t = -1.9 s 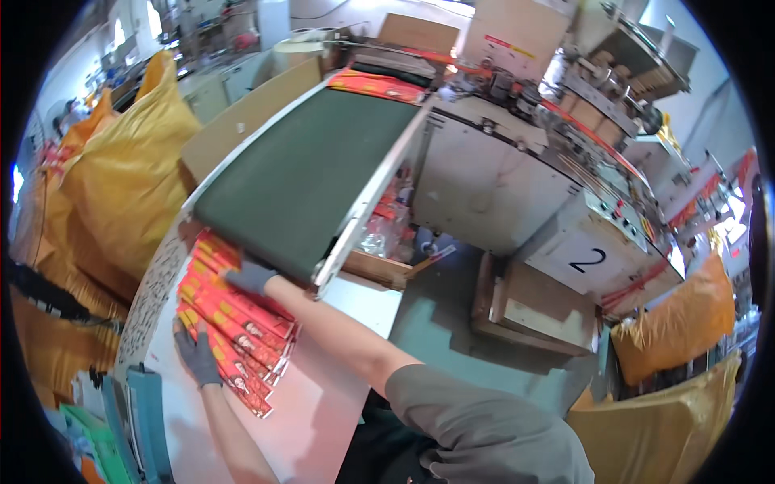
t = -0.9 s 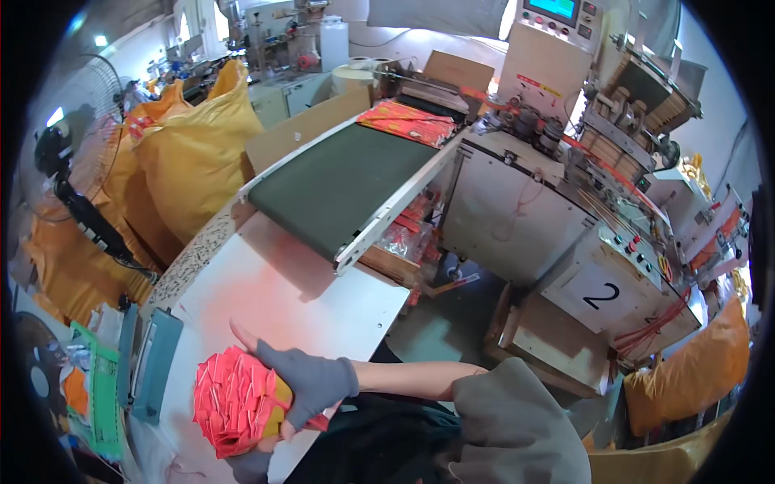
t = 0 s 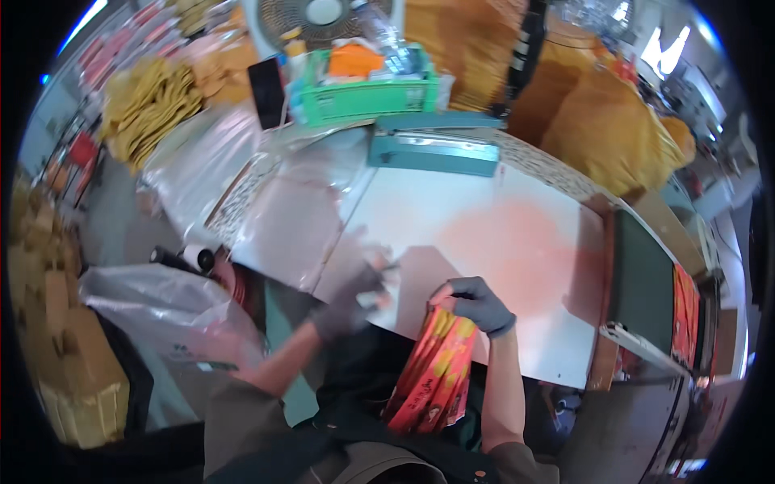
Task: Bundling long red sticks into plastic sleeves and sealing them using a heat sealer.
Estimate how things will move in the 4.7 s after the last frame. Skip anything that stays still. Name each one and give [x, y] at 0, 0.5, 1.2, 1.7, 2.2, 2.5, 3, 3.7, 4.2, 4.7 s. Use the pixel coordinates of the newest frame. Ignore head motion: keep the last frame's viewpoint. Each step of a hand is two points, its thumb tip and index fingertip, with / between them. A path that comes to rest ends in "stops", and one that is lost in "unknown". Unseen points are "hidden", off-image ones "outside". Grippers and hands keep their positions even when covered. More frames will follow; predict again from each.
bundle of long red stick packets: [434, 369] [431, 371] [435, 383] [427, 377] [464, 343] [619, 319] [507, 277] [453, 212] [444, 229] [428, 235]
bundle of long red stick packets: [685, 315] [685, 315] [685, 315] [685, 315] [685, 315] [685, 315] [685, 315] [685, 315] [685, 315] [611, 278]
clear plastic sleeve: [297, 218] [299, 217] [364, 250] [410, 253] [472, 324] [588, 290] [488, 250] [452, 208] [444, 222] [429, 232]
left hand: [379, 292]/[383, 261] [273, 230]/[266, 227] [370, 267]/[367, 275] [417, 343]/[408, 329] [386, 298]/[392, 295] [505, 196]/[493, 173] [484, 262]/[480, 215] [428, 173]/[430, 171] [414, 201]/[422, 195] [514, 253]/[520, 223]
right hand: [441, 305]/[431, 304] [427, 301]/[419, 299] [430, 303]/[426, 302] [441, 306]/[469, 277] [490, 363]/[495, 334] [599, 296]/[616, 279] [498, 203]/[507, 178] [472, 125]/[483, 128] [488, 139]/[501, 124] [674, 300]/[688, 310]

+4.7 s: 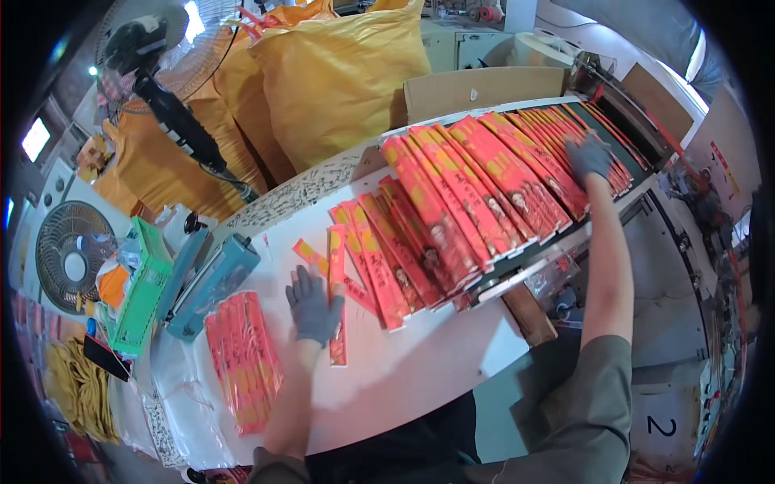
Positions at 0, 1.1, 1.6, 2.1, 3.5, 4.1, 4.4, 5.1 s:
bundle of long red stick packets: [466, 206] [366, 270] [382, 418] [356, 355] [359, 447] [362, 440] [367, 426] [322, 394]
clear plastic sleeve: [188, 405] [188, 405] [188, 405] [188, 405] [209, 416] [281, 401] [324, 423] [249, 475]
left hand: [338, 292]/[316, 264] [346, 265]/[328, 248] [372, 461]/[370, 434] [311, 465]/[265, 381] [248, 427]/[252, 422] [321, 441]/[308, 444] outside [214, 453]/[207, 448]
right hand: [570, 142]/[597, 133] [379, 238]/[418, 210] [385, 458]/[392, 402] outside/[325, 320] [280, 417]/[277, 412] [335, 416]/[330, 379] [387, 469]/[381, 438] [249, 454]/[223, 433]

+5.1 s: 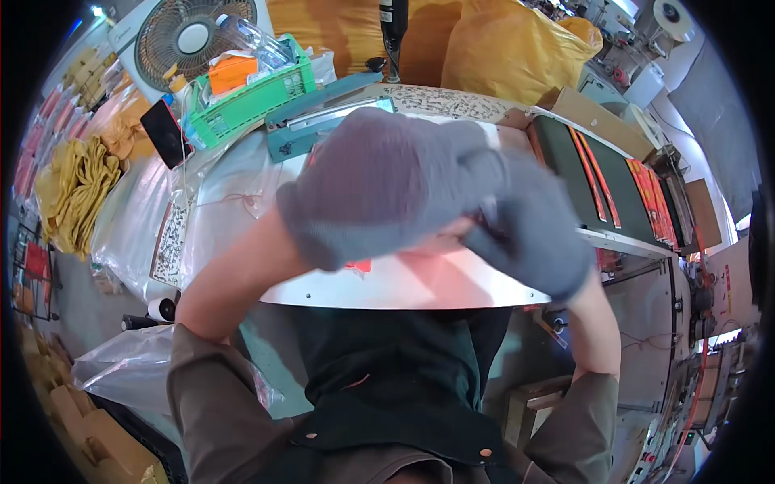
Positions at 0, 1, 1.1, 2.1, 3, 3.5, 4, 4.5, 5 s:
bundle of long red stick packets: [339, 197] [339, 197] [339, 197] [352, 283] [103, 295] [171, 388] hidden hidden hidden
bundle of long red stick packets: [438, 240] [364, 201] [358, 202] [343, 274] [115, 252] [186, 367] [225, 364] [216, 371] [207, 378]
clear plastic sleeve: [339, 195] [339, 195] [339, 195] [351, 284] [105, 293] [172, 388] hidden hidden hidden
clear plastic sleeve: [438, 240] [358, 183] [354, 184] [348, 270] [106, 255] [182, 371] [221, 366] [214, 372] [207, 378]
large translucent plastic bag: [133, 369] [133, 369] [133, 369] [133, 369] [167, 376] [154, 381] [149, 379] [168, 427] [166, 404]
left hand: [440, 191]/[456, 175] [331, 149]/[339, 143] [329, 153]/[338, 145] [305, 237]/[318, 223] [102, 393]/[94, 389] [106, 408]/[89, 386] [107, 414]/[88, 388] [121, 423]/[107, 411] [107, 435]/[99, 429]
right hand: [467, 209]/[475, 172] [367, 82]/[378, 85] [367, 83]/[377, 86] [382, 257]/[362, 237] [92, 261]/[92, 256] [191, 401]/[182, 373] [204, 408]/[186, 404] [212, 416]/[201, 415] [142, 357]/[139, 354]

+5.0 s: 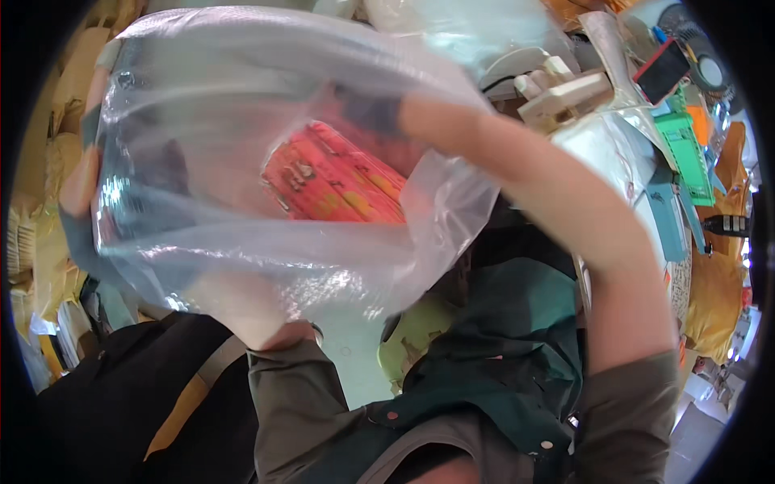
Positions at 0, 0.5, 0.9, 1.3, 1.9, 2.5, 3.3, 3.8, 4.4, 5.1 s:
bundle of long red stick packets: [657, 401] [657, 401] [642, 365] [645, 375] [644, 339] [594, 379] [666, 404] [596, 381] [597, 382] [582, 363]
clear plastic sleeve: hidden [604, 176] [604, 176] [604, 176] [604, 176] [604, 176] [604, 176] [604, 176] [634, 272] [601, 345]
large translucent plastic bag: [291, 169] [350, 170] [431, 176] stops
right hand: [343, 84]/[337, 74] [688, 257]/[693, 248] [654, 405]/[652, 413] [645, 414]/[639, 419] [656, 350]/[658, 363] [598, 400]/[604, 375] [660, 423]/[683, 404] [629, 336]/[625, 329] [631, 334]/[628, 327] [572, 399]/[574, 376]

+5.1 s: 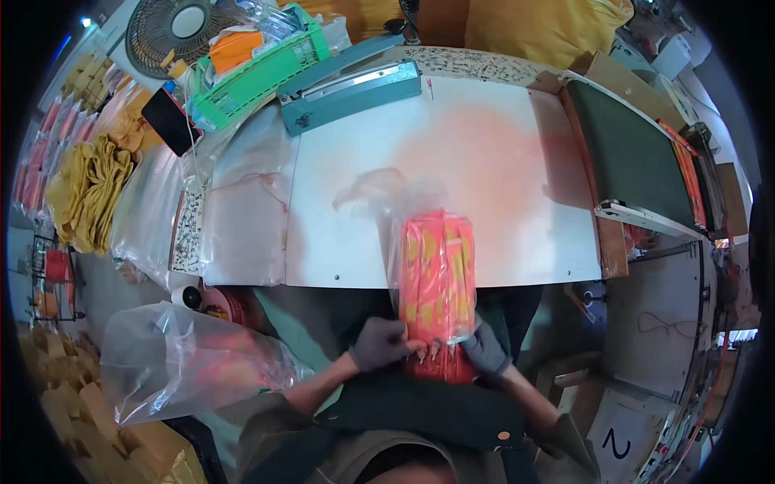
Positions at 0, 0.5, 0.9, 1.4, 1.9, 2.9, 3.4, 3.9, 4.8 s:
bundle of long red stick packets: [438, 290] [438, 201] [392, 176] [369, 143] [374, 155] [346, 183] stops
clear plastic sleeve: [426, 260] [453, 172] [378, 140] [369, 142] [371, 156] [346, 180] stops
teal heat sealer with lever arm: [349, 88] [349, 88] [349, 88] [334, 84] [322, 96] [349, 88] stops
pair of red stick wrappers: hidden hidden hidden hidden [654, 101] [664, 128] [676, 110] [704, 149] [429, 323]
left hand: [418, 349]/[396, 342] [397, 133]/[389, 107] [398, 198]/[382, 93] [350, 118]/[352, 118] [328, 118]/[338, 117] [481, 142]/[480, 120] [478, 135]/[480, 119] [549, 131]/[581, 155] [421, 327]/[427, 348]
right hand: [456, 334]/[454, 304] [577, 149]/[594, 147] [395, 124]/[404, 104] [365, 30]/[376, 19] [370, 49]/[379, 48] [666, 132]/[667, 123] [671, 115]/[673, 105] unknown

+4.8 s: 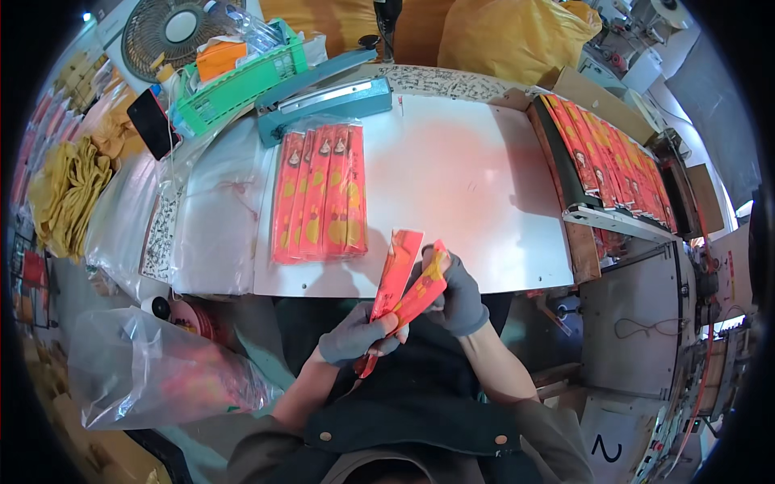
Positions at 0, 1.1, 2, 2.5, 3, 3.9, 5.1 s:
bundle of long red stick packets: [609, 163] [609, 163] [609, 163] [609, 163] [609, 163] [535, 163] [495, 203]
pair of red stick wrappers: [400, 296] [438, 284] [523, 313] [523, 287] [619, 193] hidden hidden
thin wooden sticks: hidden hidden [508, 276] [666, 399] [668, 395] hidden hidden
left hand: [392, 316]/[399, 339] [404, 309]/[420, 323] [442, 324]/[437, 344] [472, 309]/[460, 312] [555, 202]/[548, 191] [438, 147]/[434, 138] [497, 298]/[469, 226]
right hand: [442, 251]/[429, 275] [464, 227]/[451, 240] [536, 264]/[523, 267] [666, 434]/[666, 431] [686, 391]/[692, 385] [576, 158]/[587, 138] [493, 306]/[503, 227]

